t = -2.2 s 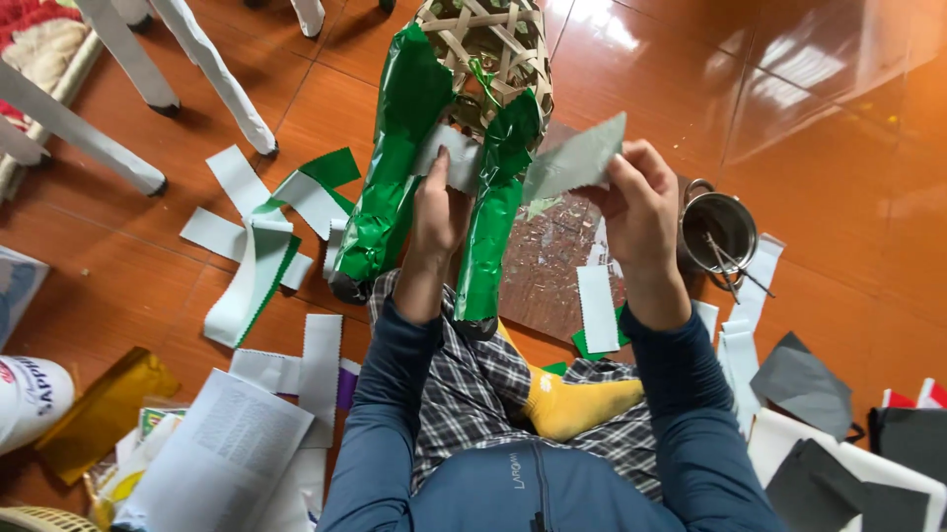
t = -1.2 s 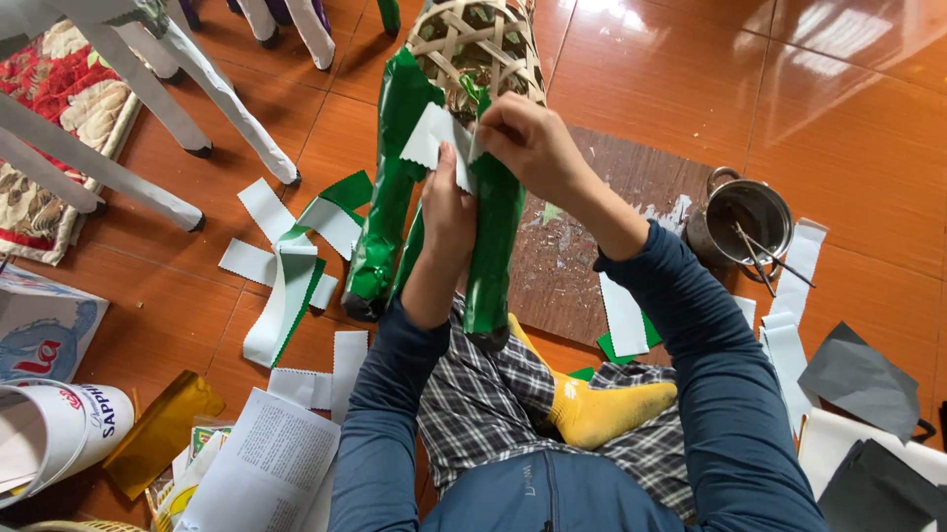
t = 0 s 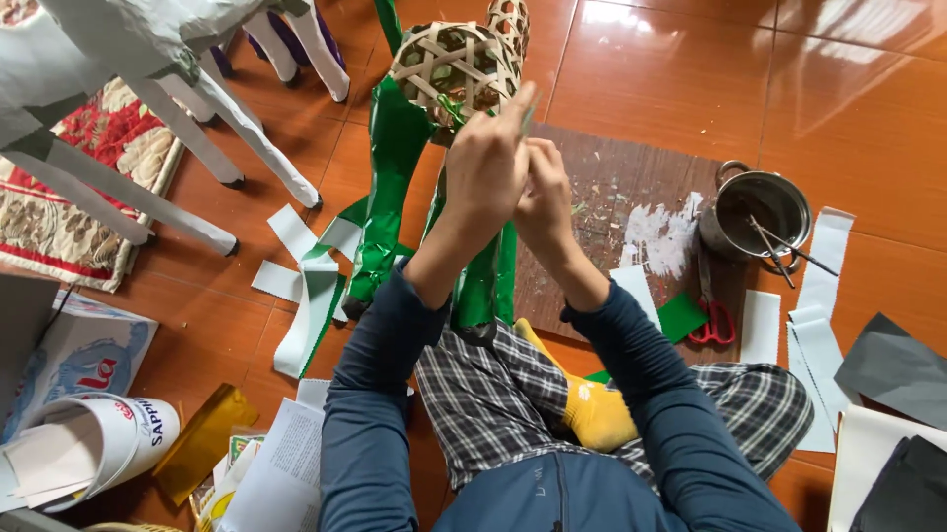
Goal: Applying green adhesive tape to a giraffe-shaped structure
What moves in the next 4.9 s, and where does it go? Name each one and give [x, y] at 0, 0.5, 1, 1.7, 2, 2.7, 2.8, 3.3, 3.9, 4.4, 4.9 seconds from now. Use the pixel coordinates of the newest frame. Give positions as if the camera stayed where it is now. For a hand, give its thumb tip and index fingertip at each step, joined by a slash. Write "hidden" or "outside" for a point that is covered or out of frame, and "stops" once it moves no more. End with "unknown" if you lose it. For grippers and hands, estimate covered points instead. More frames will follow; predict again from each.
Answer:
woven bamboo giraffe frame with green legs: [436, 140] [445, 143] [451, 139] [449, 142] [458, 156] [464, 145] stops
green strip with white back: [521, 126] [512, 154] [500, 156] [492, 158] [502, 180] [530, 158] stops
green strip with white back: [817, 377] [817, 377] [817, 377] [817, 377] [817, 377] [817, 377] [817, 377] [817, 377] [817, 377] [817, 377] [789, 355]
left hand: [518, 141]/[530, 83] [480, 174]/[446, 151] [508, 205]/[460, 141] [510, 214]/[465, 157] [514, 225]/[462, 160] [596, 396]/[606, 392] [595, 389]/[604, 389] [587, 389]/[596, 382] [588, 407]/[607, 408] [613, 451]/[605, 449] [620, 455]/[620, 435]
right hand: [505, 173]/[504, 155] [542, 145]/[537, 152] [518, 142]/[513, 152] [469, 161]/[526, 85] [485, 150]/[547, 95] [597, 442]/[609, 439] [601, 441]/[609, 443] [588, 424]/[605, 432] [590, 428]/[598, 435] [675, 396]/[672, 392] [780, 370]/[789, 364]

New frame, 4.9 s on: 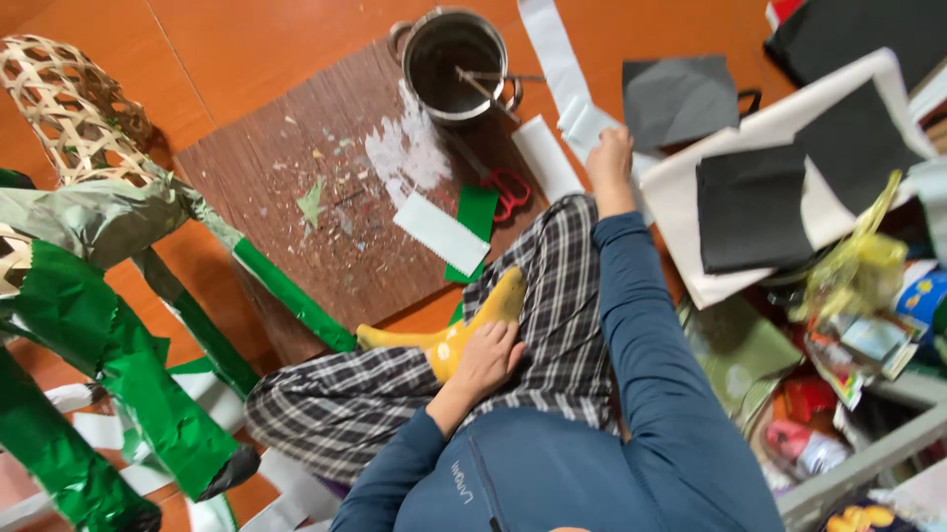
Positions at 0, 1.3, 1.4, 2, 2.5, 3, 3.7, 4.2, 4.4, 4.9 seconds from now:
green strip with white back: [592, 130] [579, 133] [580, 131] [597, 106] [520, 206] [403, 297] [420, 230] [412, 224] [413, 226] [378, 221]
thin wooden glue brush: [488, 95] [488, 95] [488, 95] [488, 95] [488, 95] [488, 95] [488, 95] [467, 78] [461, 79] [387, 210]
left hand: [526, 345]/[518, 326] [529, 327]/[514, 332] [535, 335]/[509, 344] [541, 335]/[516, 342] [521, 328]/[504, 342] [417, 303]/[405, 273] [426, 263]/[416, 252] [427, 253]/[404, 246] [422, 252]/[409, 250] [404, 248]/[403, 244]
right hand: [598, 145]/[600, 134] [591, 148]/[599, 136] [594, 143]/[600, 135] [613, 126]/[618, 105] [504, 221]/[491, 224] [429, 290]/[423, 279] [472, 117]/[469, 111] [526, 121]/[506, 93] [522, 129]/[504, 102] [458, 217]/[439, 205]

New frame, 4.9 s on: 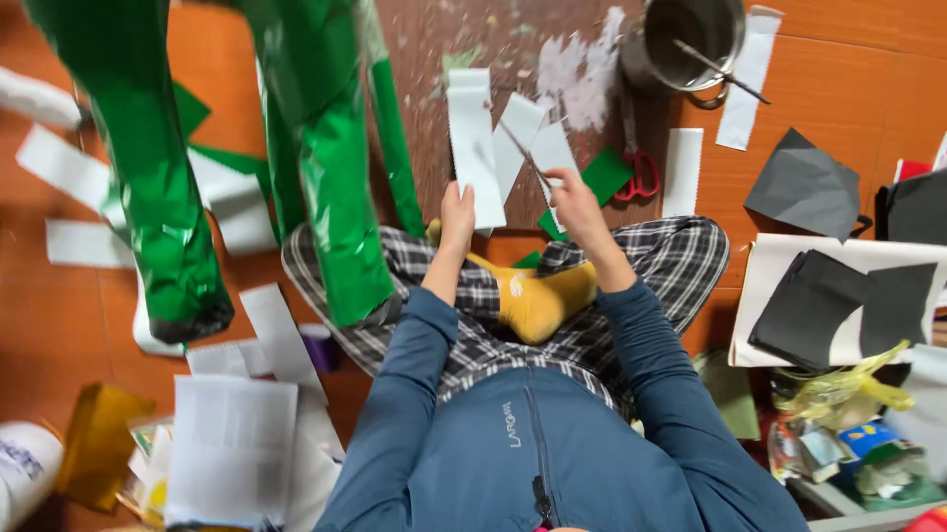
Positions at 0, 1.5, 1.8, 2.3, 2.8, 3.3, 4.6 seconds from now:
green strip with white back: [475, 148] [481, 170] [480, 168] [489, 170] [496, 183] [491, 172] [504, 161]
thin wooden glue brush: [521, 149] [507, 161] [515, 147] [561, 149] [690, 109] [684, 91] [684, 91]
left hand: [473, 186]/[471, 182] [473, 201]/[473, 200] [471, 202]/[471, 202] [479, 203]/[479, 202] [497, 206]/[492, 207] [502, 204]/[480, 203] [507, 202]/[503, 199]
right hand: [555, 194]/[542, 171] [528, 211]/[518, 188] [530, 191]/[521, 173] [558, 179]/[554, 157] [704, 132]/[664, 132] [573, 295]/[577, 277] [562, 310]/[568, 310]

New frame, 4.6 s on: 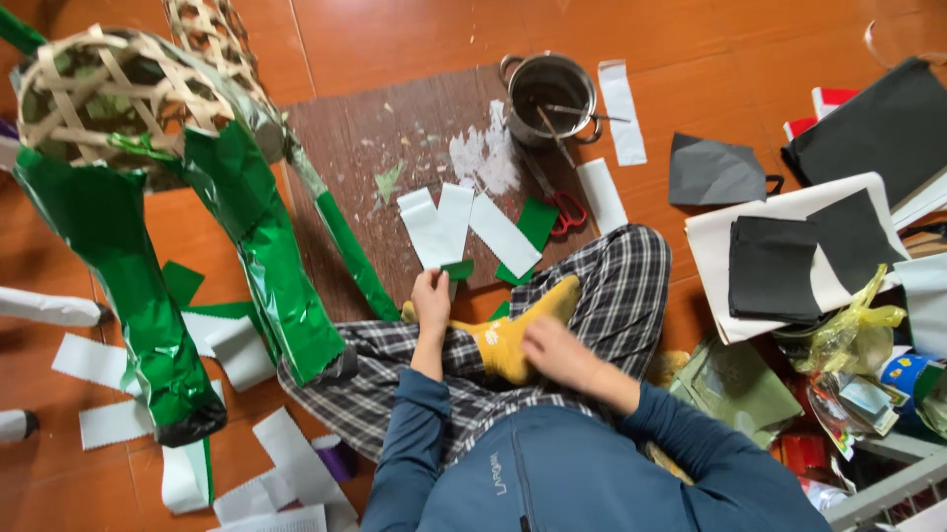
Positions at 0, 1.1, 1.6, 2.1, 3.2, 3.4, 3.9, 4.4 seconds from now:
woven bamboo giraffe frame with green legs: [170, 170] [170, 170] [170, 170] [170, 170] [170, 170] [170, 170] [127, 180] [114, 166]
green strip with white back: [432, 239] [437, 246] [432, 237] [422, 235] [351, 283] [258, 254] [135, 163] [121, 149]
left hand: [447, 272]/[444, 271] [454, 278]/[451, 274] [441, 267]/[432, 261] [446, 271]/[441, 268] [310, 323]/[296, 317] [143, 336]/[131, 335] outside outside
right hand: [523, 347]/[528, 345] [529, 338]/[536, 338] [520, 336]/[529, 331] [488, 324]/[492, 326] [387, 251]/[388, 243] [329, 194]/[335, 194] [210, 101]/[229, 108] [203, 94]/[221, 112]

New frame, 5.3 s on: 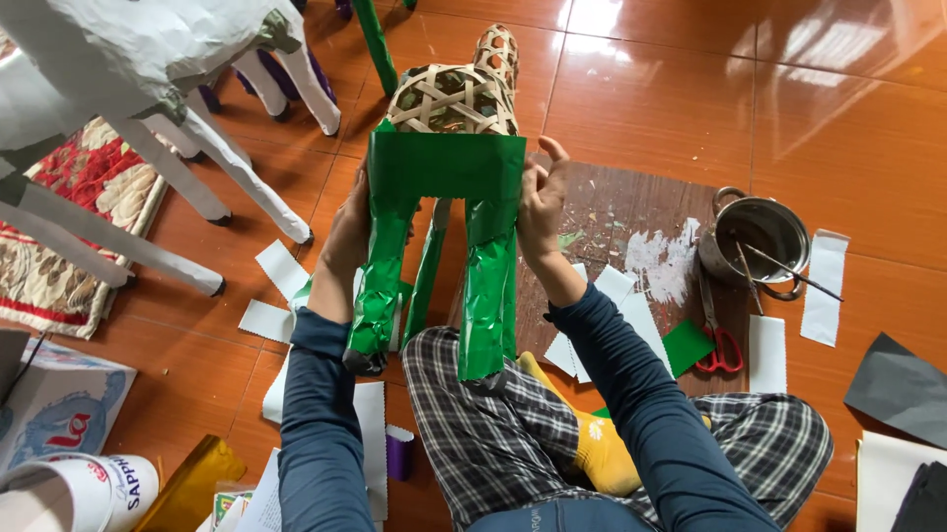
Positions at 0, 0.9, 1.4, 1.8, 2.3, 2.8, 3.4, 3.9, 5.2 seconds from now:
woven bamboo giraffe frame with green legs: [448, 170] [554, 199] stops
thin wooden glue brush: [750, 278] [750, 278] [750, 278] [781, 297] [766, 291] [749, 306] [625, 326] [627, 333] [771, 297]
left hand: [364, 173]/[373, 146] [380, 402]/[388, 383] [670, 505]/[683, 484] [696, 502]/[705, 477] [670, 491]/[682, 464] [673, 492]/[680, 461] [658, 499]/[664, 469] [667, 530]/[665, 517] [696, 531]/[686, 515]
right hand: [530, 161]/[543, 135] [574, 252]/[576, 226] [654, 389]/[644, 378] [755, 336]/[748, 330] [762, 331]/[764, 312] [748, 351]/[742, 339] [655, 361]/[647, 351] [652, 371]/[647, 359] [772, 343]/[772, 334]

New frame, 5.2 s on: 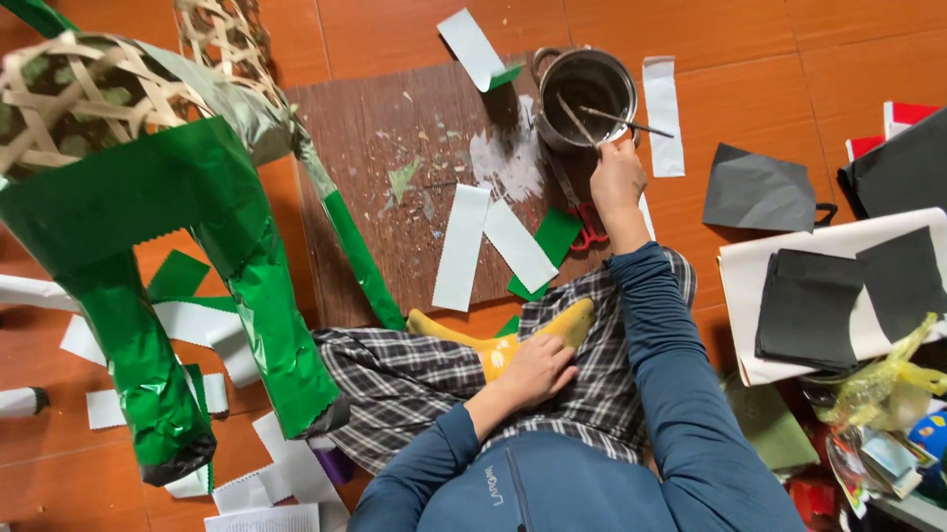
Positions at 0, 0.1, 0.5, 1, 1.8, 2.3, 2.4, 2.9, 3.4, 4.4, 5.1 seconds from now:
green strip with white back: [476, 52] [476, 52] [476, 52] [482, 62] [465, 221] [464, 227] [463, 229] [462, 227] [458, 216] [445, 218] [449, 215]
thin wooden glue brush: [577, 121] [579, 131] [603, 133] [603, 133] [603, 133] [594, 114] [588, 108] [567, 117] [497, 184] [473, 272] [435, 188]
left hand: [578, 369]/[568, 358] [577, 369]/[575, 345] [579, 368]/[559, 367] [568, 362]/[566, 349] [455, 252]/[452, 242] [468, 256]/[462, 248] [468, 255]/[460, 249] [467, 252]/[460, 249] [467, 251]/[456, 244] [456, 255]/[455, 251] [449, 255]/[451, 254]
right hand: [602, 162]/[600, 152] [601, 157]/[601, 152] [507, 145]/[498, 124] [502, 129]/[502, 126] [467, 310]/[462, 277] [601, 143]/[614, 123] [609, 139]/[598, 114] [574, 168]/[575, 151] [535, 216]/[526, 195] [523, 298]/[503, 288] [478, 225]/[459, 204]

